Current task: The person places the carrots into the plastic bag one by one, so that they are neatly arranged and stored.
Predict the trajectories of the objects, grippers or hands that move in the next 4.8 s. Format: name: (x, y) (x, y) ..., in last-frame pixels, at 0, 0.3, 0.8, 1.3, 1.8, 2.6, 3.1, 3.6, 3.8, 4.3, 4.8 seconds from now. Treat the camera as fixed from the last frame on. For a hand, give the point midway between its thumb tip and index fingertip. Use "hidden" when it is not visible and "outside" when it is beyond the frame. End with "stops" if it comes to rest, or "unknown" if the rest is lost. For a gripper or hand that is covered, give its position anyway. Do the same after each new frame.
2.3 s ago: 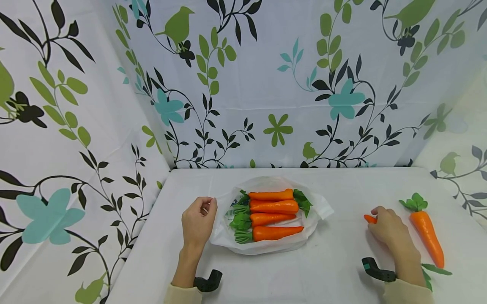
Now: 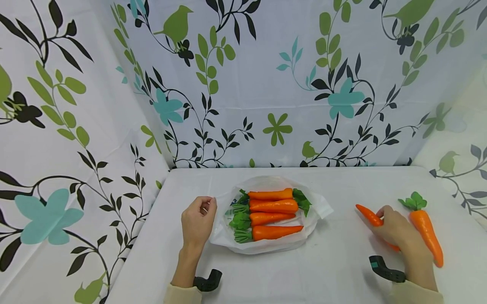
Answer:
orange carrot with narrow pointed leaves: (383, 229) (380, 224) (372, 214) (365, 207) (355, 201) (334, 194) (316, 196) (304, 199) (299, 200) (288, 205) (278, 211)
right hand: (369, 223) (366, 218) (360, 212) (355, 206) (346, 200) (328, 195) (312, 196) (299, 199) (294, 201) (283, 208) (274, 214)

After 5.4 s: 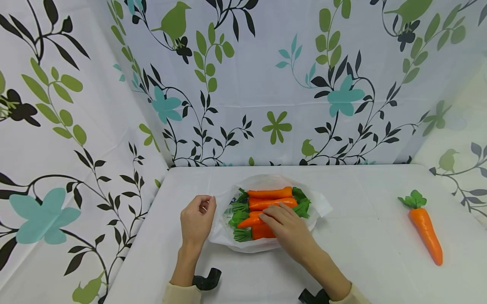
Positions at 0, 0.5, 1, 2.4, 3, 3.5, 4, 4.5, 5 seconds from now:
orange carrot with narrow pointed leaves: (264, 218) (268, 217) (272, 216) stops
right hand: (261, 221) (264, 218) (267, 217) (271, 218) (277, 212) (291, 202) (310, 193) (330, 187) (350, 185)

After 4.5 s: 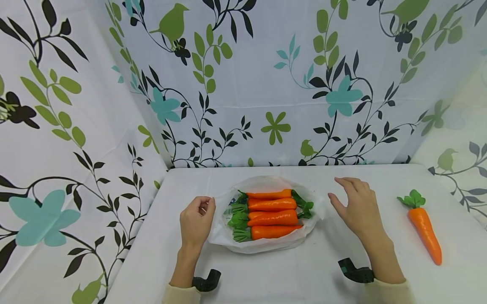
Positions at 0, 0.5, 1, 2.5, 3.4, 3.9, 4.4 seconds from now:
right hand: (329, 187) (348, 185) (368, 184) (411, 200) (415, 213) stops

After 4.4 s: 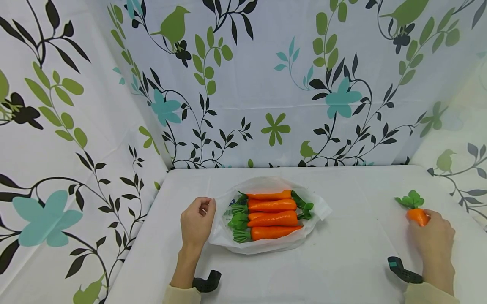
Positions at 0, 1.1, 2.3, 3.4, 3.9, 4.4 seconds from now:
orange carrot with round leaves: (426, 235) (398, 213) (347, 197) (299, 203) (285, 205) (278, 208)
right hand: (416, 217) (383, 196) (331, 186) (279, 202) (266, 206) (259, 208)

